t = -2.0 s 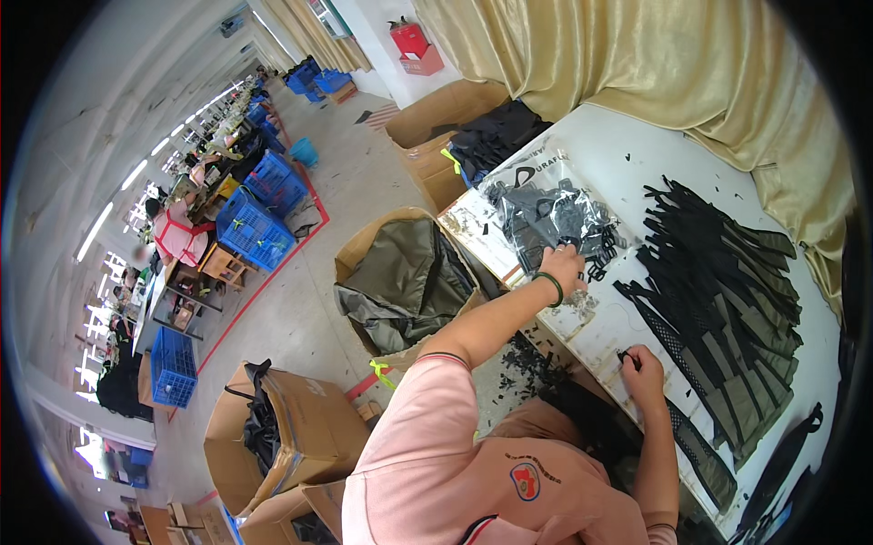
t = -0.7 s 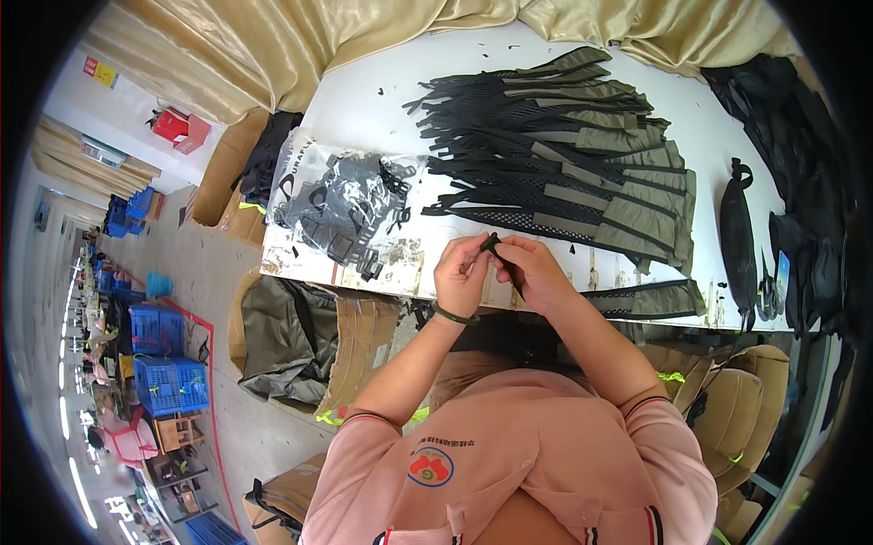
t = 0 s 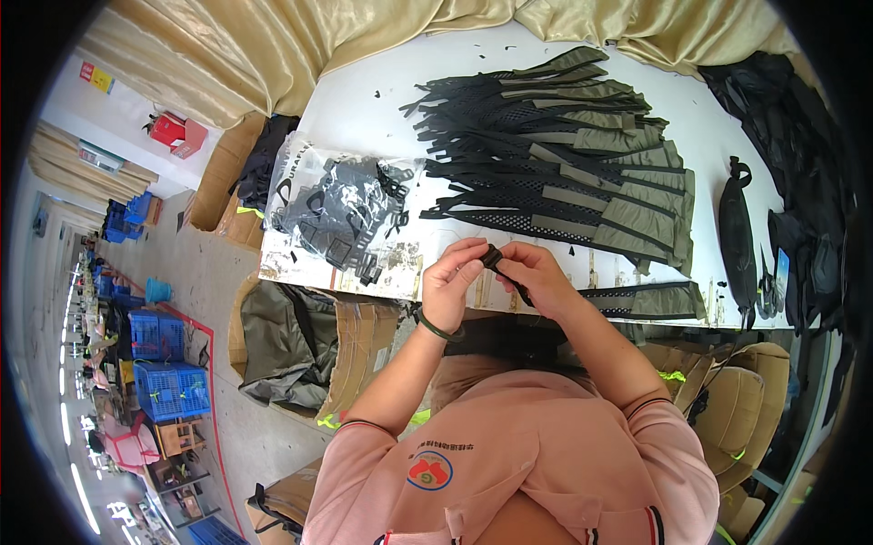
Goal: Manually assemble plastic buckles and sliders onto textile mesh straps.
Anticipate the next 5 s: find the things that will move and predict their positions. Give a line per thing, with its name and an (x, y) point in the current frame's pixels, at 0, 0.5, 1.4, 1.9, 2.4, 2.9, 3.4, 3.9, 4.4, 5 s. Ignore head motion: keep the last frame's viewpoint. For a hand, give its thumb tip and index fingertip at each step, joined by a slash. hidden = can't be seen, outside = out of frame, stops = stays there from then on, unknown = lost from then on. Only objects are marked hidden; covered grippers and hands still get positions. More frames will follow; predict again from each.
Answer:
black and olive mesh strap: (603, 301) (605, 296) (610, 295) (599, 291) (606, 294) (617, 293) (582, 328) (553, 338) hidden hidden
black and olive mesh strap: (548, 226) (548, 226) (548, 226) (548, 226) (548, 226) (548, 226) (548, 226) (548, 226) (541, 223) (562, 258)
small black plastic buckle: (490, 255) (481, 263) (491, 269) (500, 269) (526, 263) (522, 277) hidden hidden hidden hidden
left hand: (483, 269)/(484, 249) (469, 259)/(479, 258) (482, 260)/(496, 263) (496, 255)/(492, 259) (525, 275)/(517, 272) (529, 294)/(528, 277) (494, 313)/(494, 305) (471, 334)/(462, 318) (523, 285)/(538, 283) (458, 259)/(455, 258)
right hand: (502, 262)/(498, 265) (507, 272)/(498, 269) (511, 274)/(504, 264) (509, 288)/(508, 274) (529, 281)/(540, 271) (532, 262)/(528, 259) (560, 258)/(560, 246) (595, 221)/(600, 194) (595, 235)/(588, 222) (622, 291)/(607, 275)

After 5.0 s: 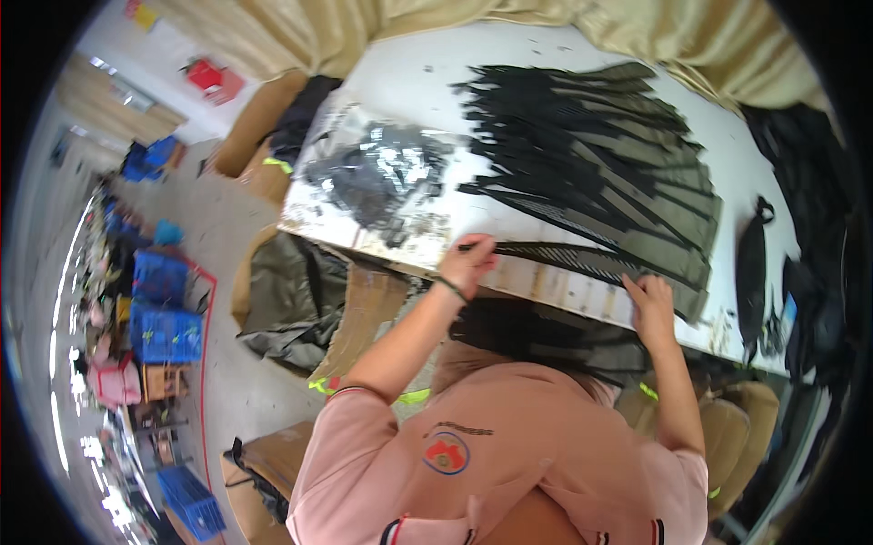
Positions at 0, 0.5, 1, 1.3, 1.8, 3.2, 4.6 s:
black and olive mesh strap: (587, 260) (613, 290) (608, 285) (613, 286) (621, 292) (616, 285) (597, 310)
black and olive mesh strap: hidden (580, 225) (580, 225) (580, 225) (580, 225) (580, 225) (620, 278)
small black plastic buckle: hidden hidden (439, 185) (484, 219) (512, 246) (532, 257) hidden
left hand: (489, 241)/(486, 240) (500, 250)/(497, 251) (444, 194)/(438, 187) (472, 212)/(478, 216) (505, 236)/(512, 243) (535, 265)/(529, 252) (516, 262)/(516, 258)
right hand: (641, 301)/(630, 283) (510, 270)/(505, 252) (511, 254)/(509, 252) (519, 242)/(515, 240) (525, 255)/(519, 251) (541, 248)/(545, 245) (531, 269)/(528, 247)

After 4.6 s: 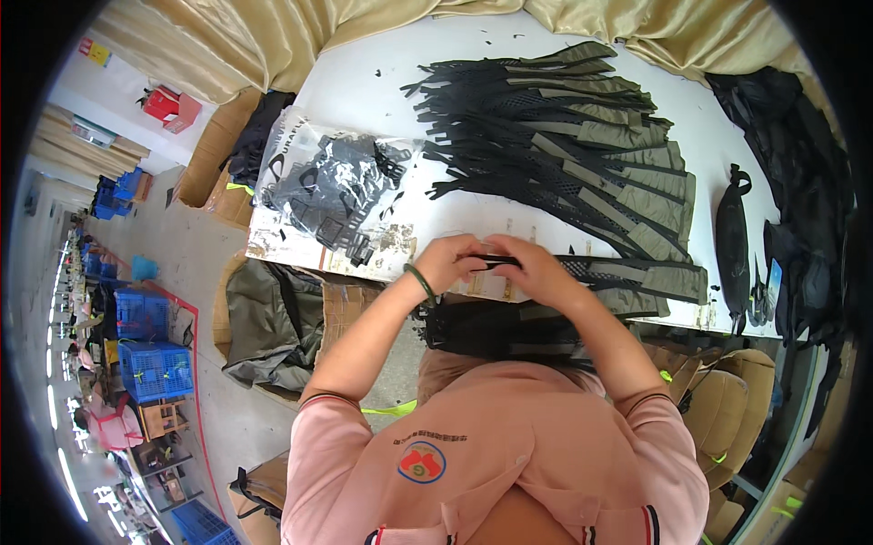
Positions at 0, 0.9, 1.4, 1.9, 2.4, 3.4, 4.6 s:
black and olive mesh strap: (593, 270) (599, 280) (602, 284) (599, 287) (599, 288) (599, 289) (605, 285)
small black plastic buckle: hidden (454, 237) (480, 270) (483, 267) (482, 269) (490, 256) (504, 271)
left hand: (483, 264)/(483, 260) (445, 238)/(454, 237) (472, 261)/(483, 258) (474, 255)/(484, 255) (477, 257)/(487, 258) (484, 251)/(487, 252) (506, 285)/(509, 271)
right hand: (500, 270)/(494, 247) (498, 245)/(494, 246) (497, 282)/(493, 280) (499, 271)/(497, 265) (496, 284)/(493, 273) (504, 272)/(504, 262) (516, 256)/(513, 257)

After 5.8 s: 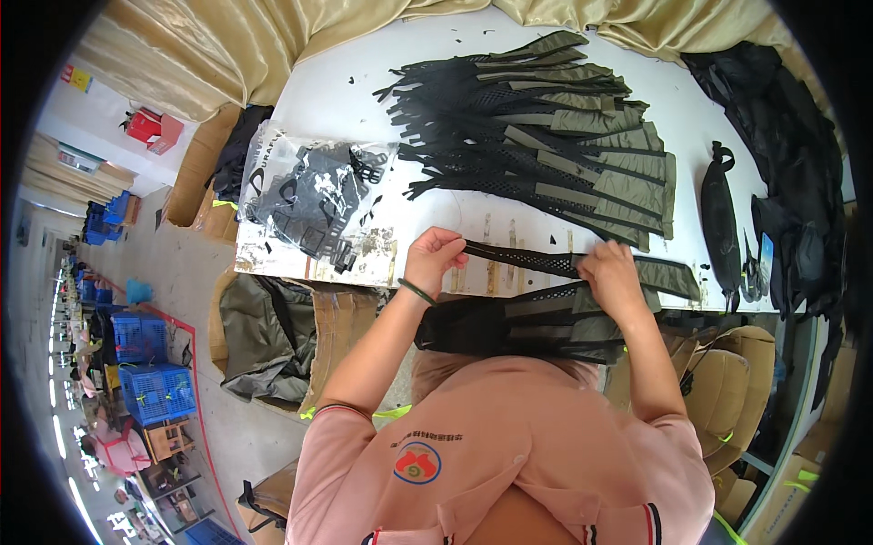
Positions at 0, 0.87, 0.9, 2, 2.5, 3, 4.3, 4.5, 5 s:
black and olive mesh strap: (566, 264) (584, 263) (584, 264) (589, 272) (591, 271) (589, 270) (596, 268) (585, 263) (582, 258)
small black plastic buckle: hidden (375, 186) (375, 187) (449, 244) (472, 262) (476, 258) (486, 251) (484, 250) (498, 261)
left hand: (461, 244)/(458, 240) (385, 195)/(376, 185) (384, 197)/(374, 187) (440, 244)/(441, 234) (464, 260)/(474, 246) (469, 255)/(477, 244) (476, 251)/(478, 250) (484, 251)/(480, 251) (492, 269)/(490, 260)
right hand: (588, 273)/(581, 263) (479, 265)/(473, 261) (479, 265)/(473, 261) (485, 251)/(480, 251) (486, 271)/(480, 271) (489, 264)/(488, 258) (501, 268)/(498, 261) (499, 272)/(501, 264) (495, 276)/(511, 263)

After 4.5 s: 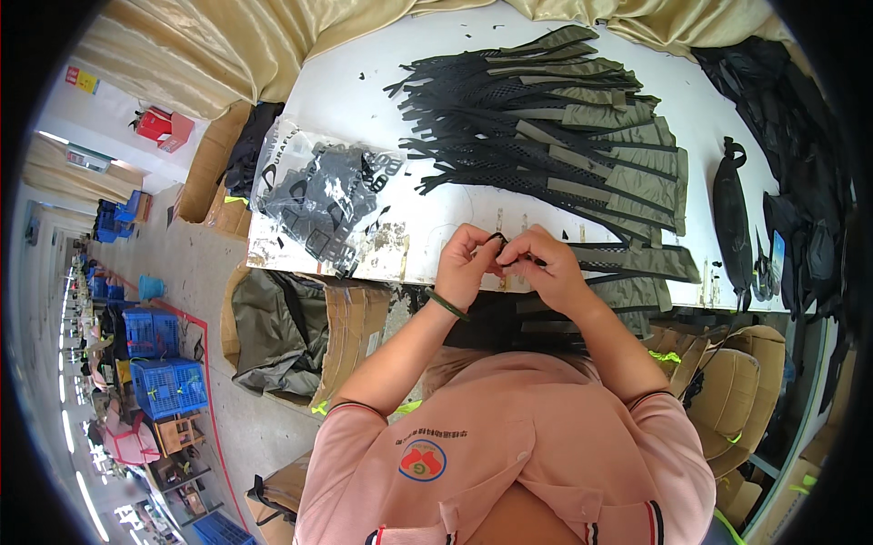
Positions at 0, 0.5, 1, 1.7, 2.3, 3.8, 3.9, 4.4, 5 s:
black and olive mesh strap: (597, 258) (595, 253) (593, 254) (584, 286) (551, 317) hidden hidden hidden hidden
small black plastic buckle: (496, 244) (511, 254) (509, 264) (482, 282) hidden hidden hidden hidden hidden
left hand: (497, 244)/(492, 244) (505, 263)/(503, 253) (519, 282)/(510, 257) (486, 296)/(482, 282) (456, 290)/(450, 287) (403, 195)/(396, 195) (390, 190)/(377, 183) (383, 197)/(382, 192) (454, 237)/(463, 241)
right hand: (512, 266)/(513, 258) (507, 269)/(523, 257) (519, 262)/(527, 254) (547, 252)/(549, 251) (602, 191)/(595, 173) (490, 257)/(488, 251) (487, 258)/(485, 253) stops

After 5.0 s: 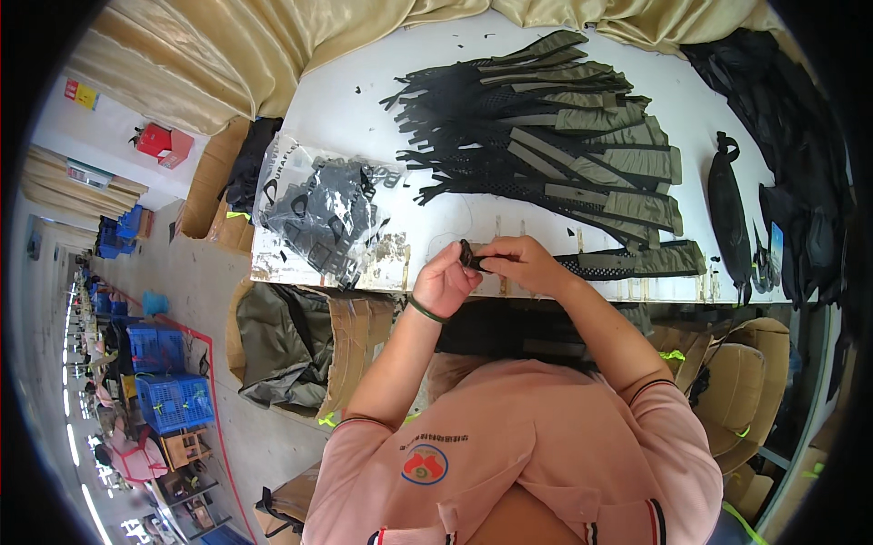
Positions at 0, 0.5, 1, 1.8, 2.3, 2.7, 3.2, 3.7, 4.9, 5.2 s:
black and olive mesh strap: (593, 264) (599, 264) (599, 265) (597, 264) (590, 261) (590, 263) (593, 262) (599, 276) (538, 317) hidden
small black plastic buckle: (467, 253) (480, 269) (482, 270) (485, 258) (497, 258) (502, 263) (500, 282) (494, 285) hidden hidden
left hand: (454, 245)/(462, 249) (470, 260)/(484, 261) (473, 258)/(487, 259) (479, 250)/(483, 257) (489, 256)/(486, 254) (506, 284)/(498, 261) (500, 295)/(505, 285) (497, 305)/(494, 291) (475, 254)/(472, 253) (376, 205)/(372, 202)
right hand: (488, 266)/(478, 261) (496, 276)/(488, 270) (499, 282)/(495, 275) (501, 269)/(495, 261) (498, 278)/(510, 263) (508, 254)/(511, 249) (508, 271)/(509, 267) (506, 260)/(503, 253) (510, 262)/(508, 244) (488, 263)/(485, 262)

